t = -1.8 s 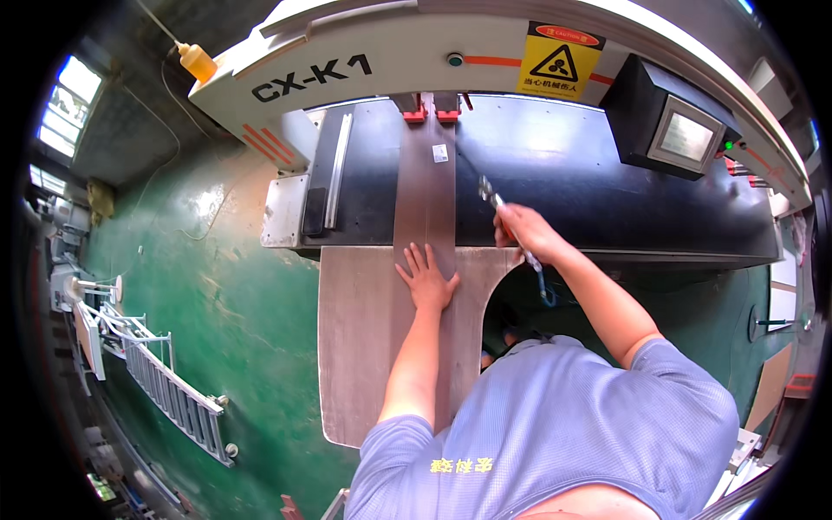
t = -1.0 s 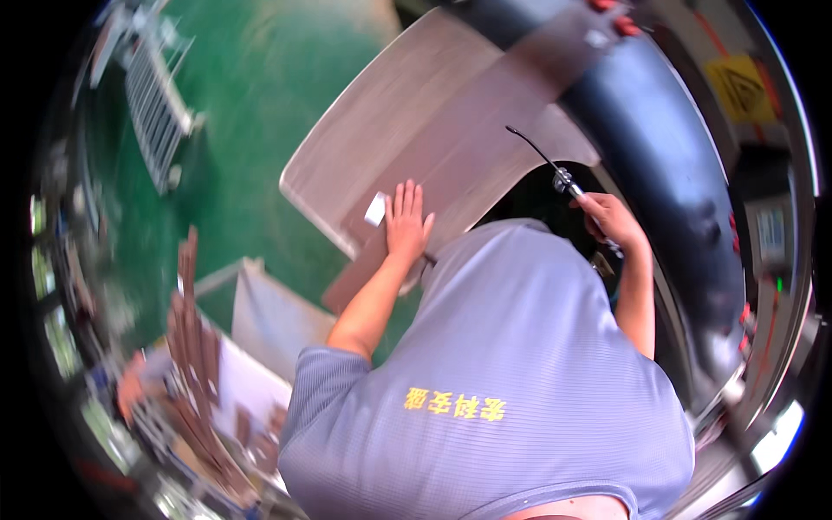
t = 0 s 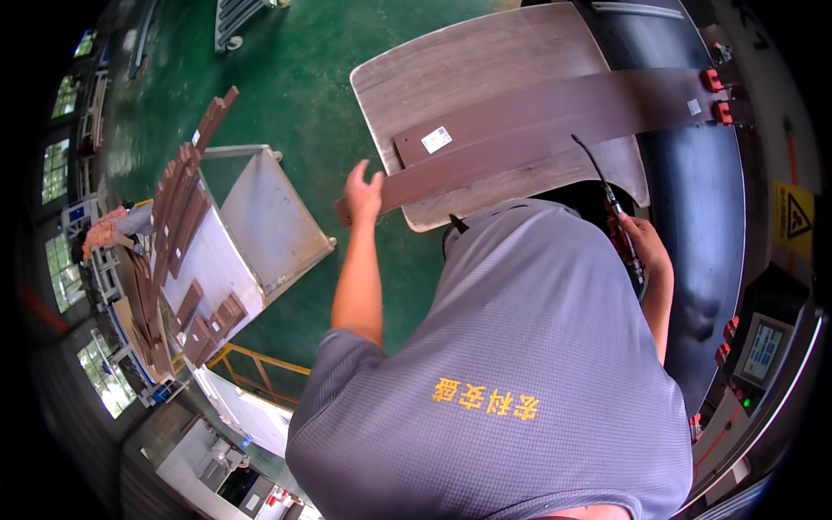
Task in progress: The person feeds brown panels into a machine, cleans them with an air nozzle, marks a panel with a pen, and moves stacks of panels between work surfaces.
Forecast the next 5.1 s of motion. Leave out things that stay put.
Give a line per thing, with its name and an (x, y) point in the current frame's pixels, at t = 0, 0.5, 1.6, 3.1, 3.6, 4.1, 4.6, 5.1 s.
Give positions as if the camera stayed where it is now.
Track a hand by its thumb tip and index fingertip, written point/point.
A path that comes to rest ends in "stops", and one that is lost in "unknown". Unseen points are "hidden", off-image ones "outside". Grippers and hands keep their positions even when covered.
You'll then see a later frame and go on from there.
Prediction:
air nozzle with blue hose: (614, 208) (629, 205) (651, 208) (645, 226) (645, 228) (642, 238) (621, 292) (617, 326)
longest brown panel: (546, 134) (546, 134) (546, 134) hidden hidden (580, 122) (589, 120) (623, 198)
long brown panel: (546, 105) (547, 107) (571, 95) hidden hidden (599, 94) (612, 93) (659, 195)
left hand: (380, 174)/(365, 163) (409, 165)/(399, 166) (427, 160)/(403, 123) unknown
right hand: (620, 213)/(611, 227) (630, 214)/(614, 219) (651, 212)/(631, 216) (641, 234)/(624, 234) (642, 234)/(625, 234) (638, 247)/(621, 246) (621, 302)/(601, 295) (614, 335)/(599, 323)

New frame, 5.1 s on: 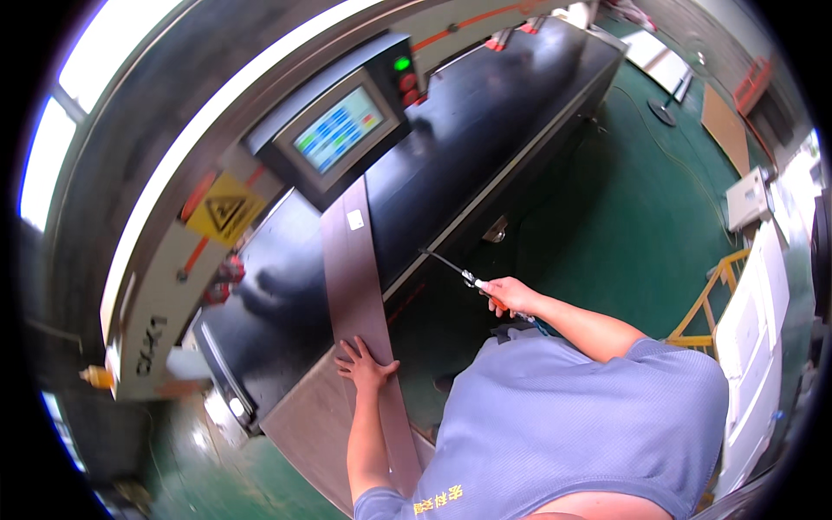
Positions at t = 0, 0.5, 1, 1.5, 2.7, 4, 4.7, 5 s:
air nozzle with blue hose: (473, 281) (599, 203) (637, 123) (644, 91) (578, 37) (559, 44) (583, 29) (583, 29)
longest brown panel: (373, 331) (451, 194) (493, 151) (523, 121) (493, 164) stops
long brown panel: (345, 322) (421, 184) (462, 147) (495, 119) (480, 123) stops
marker pen: hidden hidden hidden hidden hidden (620, 48) (641, 35) (657, 69)
dark marker cap: hidden hidden hidden hidden hidden (624, 48) (641, 42) (666, 82)
left hand: (397, 366)/(354, 338) (446, 237)/(426, 196) unknown
right hand: (481, 285)/(483, 297) (598, 219)/(587, 229) (636, 143)/(629, 149) (640, 100)/(636, 105) (619, 64)/(615, 65) (626, 48)/(625, 47) (642, 42)/(640, 40) (667, 76)/(663, 77)

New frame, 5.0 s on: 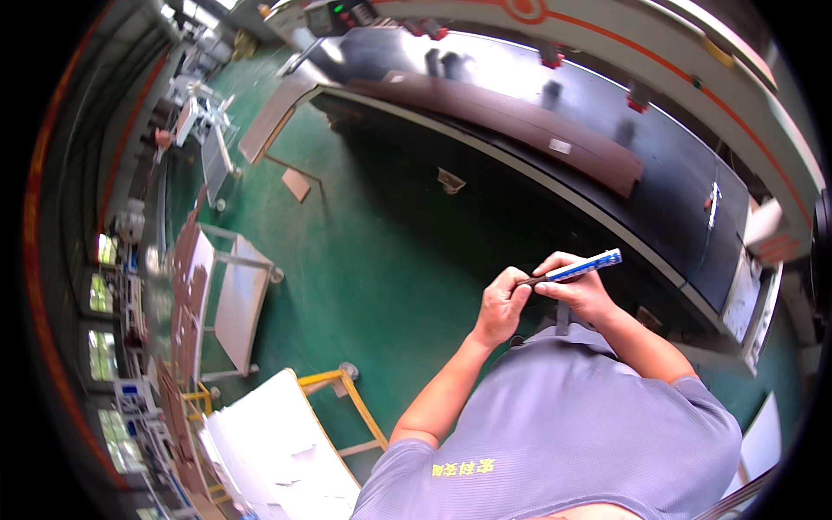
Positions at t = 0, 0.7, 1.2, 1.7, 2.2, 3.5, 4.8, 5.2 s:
marker pen: (572, 270) (407, 75) (399, 77) (396, 77) (398, 77) (395, 77) (364, 93) (368, 108)
dark marker cap: (526, 282) (381, 260) (398, 232) (403, 222) (406, 223) (405, 224) (385, 210) (342, 143)
left hand: (531, 286)/(528, 288) (372, 258)/(384, 263) (390, 233)/(398, 236) (396, 223)/(402, 224) (399, 224)/(405, 226) (398, 225)/(405, 227) (378, 209)/(384, 213) (340, 143)/(341, 144)
right hand: (539, 282)/(538, 275) (395, 80)/(395, 79) (391, 81)/(392, 79) (390, 82)/(389, 78) (392, 83)/(390, 79) (390, 82)/(388, 79) (360, 98)/(358, 87) (365, 106)/(367, 111)

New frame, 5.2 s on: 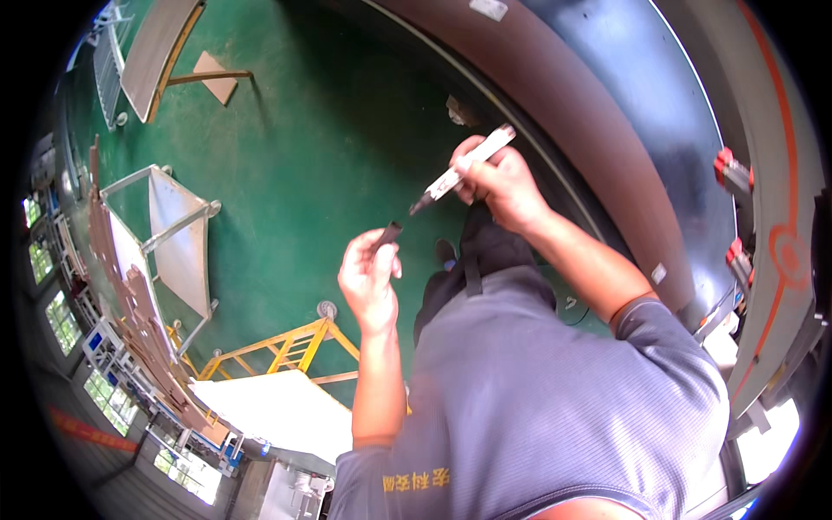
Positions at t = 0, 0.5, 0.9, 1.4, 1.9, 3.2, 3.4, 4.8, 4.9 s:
longest brown panel: (566, 110) (566, 110) (566, 110) (566, 110) (565, 147) (545, 50) (520, 30) (118, 176) (115, 180)
long brown panel: (601, 110) (601, 110) (601, 110) (601, 110) (599, 145) (561, 46) (530, 20) (110, 197) (108, 200)
marker pen: (464, 168) (524, 380) (595, 389) (684, 350) hidden hidden hidden hidden hidden
dark marker cap: (387, 235) (463, 392) (562, 400) hidden hidden hidden hidden hidden hidden
left hand: (386, 244)/(380, 231) (455, 389)/(452, 375) (554, 389)/(549, 387) (584, 329)/(578, 315) (524, 323)/(516, 315) (462, 212)/(454, 207) (452, 182)/(448, 180) (93, 208)/(99, 198) (92, 213)/(98, 202)
right hand: (457, 161)/(456, 167) (516, 395)/(515, 380) (595, 406)/(587, 398) (672, 352)/(680, 353) (655, 301)/(675, 290) (625, 201)/(640, 160) (624, 169)/(631, 131) (107, 143)/(115, 130) (105, 148)/(113, 135)

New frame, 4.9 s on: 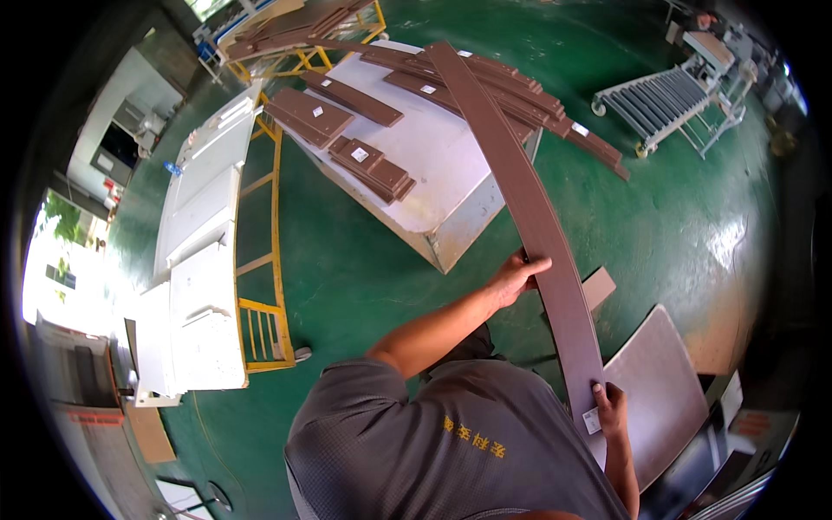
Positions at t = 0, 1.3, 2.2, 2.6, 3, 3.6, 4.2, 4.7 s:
longest brown panel: (554, 263) (499, 126) (465, 104) (465, 104) hidden hidden hidden hidden
long brown panel: (538, 231) (469, 114) (450, 103) (450, 103) (450, 103) (450, 103) hidden hidden
stack of medium brown panels: (435, 95) (426, 124) (424, 137) (425, 139) (442, 117) (458, 113) stops
left hand: (545, 259)/(550, 253) (468, 183)/(478, 155) (473, 139)/(449, 126) (458, 142)/(427, 133) (469, 104)/(446, 104) (380, 139)/(377, 149) (380, 109)/(354, 124) (372, 115)/(357, 123)
right hand: (594, 386)/(594, 397) (544, 147)/(559, 160) (530, 178)/(528, 160) (493, 180)/(497, 187) (509, 130)/(511, 136) (519, 165)/(516, 149) (494, 153)/(490, 145) (383, 115)/(382, 115)

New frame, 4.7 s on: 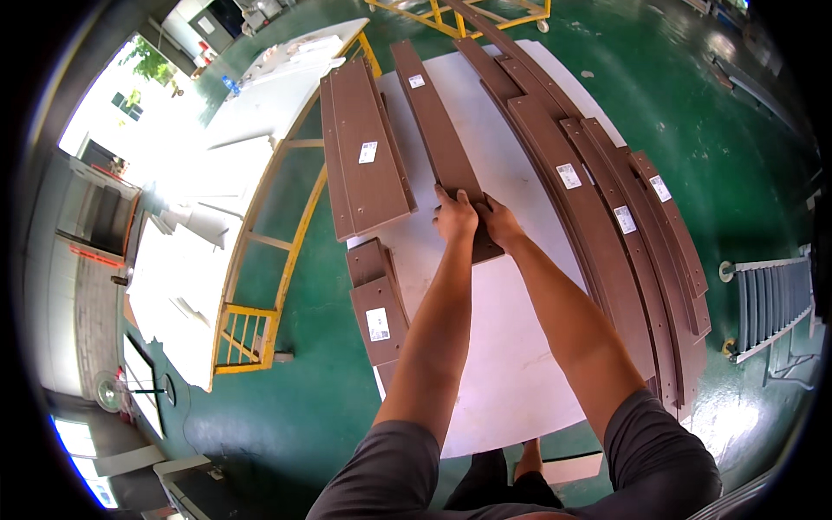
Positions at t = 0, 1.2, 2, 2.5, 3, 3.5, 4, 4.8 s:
narrow brown panel, longer: (439, 136) (540, 383) outside outside outside outside outside outside
narrow brown panel, shorter: hidden (574, 413) outside outside outside outside outside outside
left hand: (465, 191)/(437, 187) (545, 428)/(546, 430) outside outside outside outside outside outside
right hand: (480, 205)/(481, 195) (535, 519)/(572, 499) outside outside outside outside outside outside

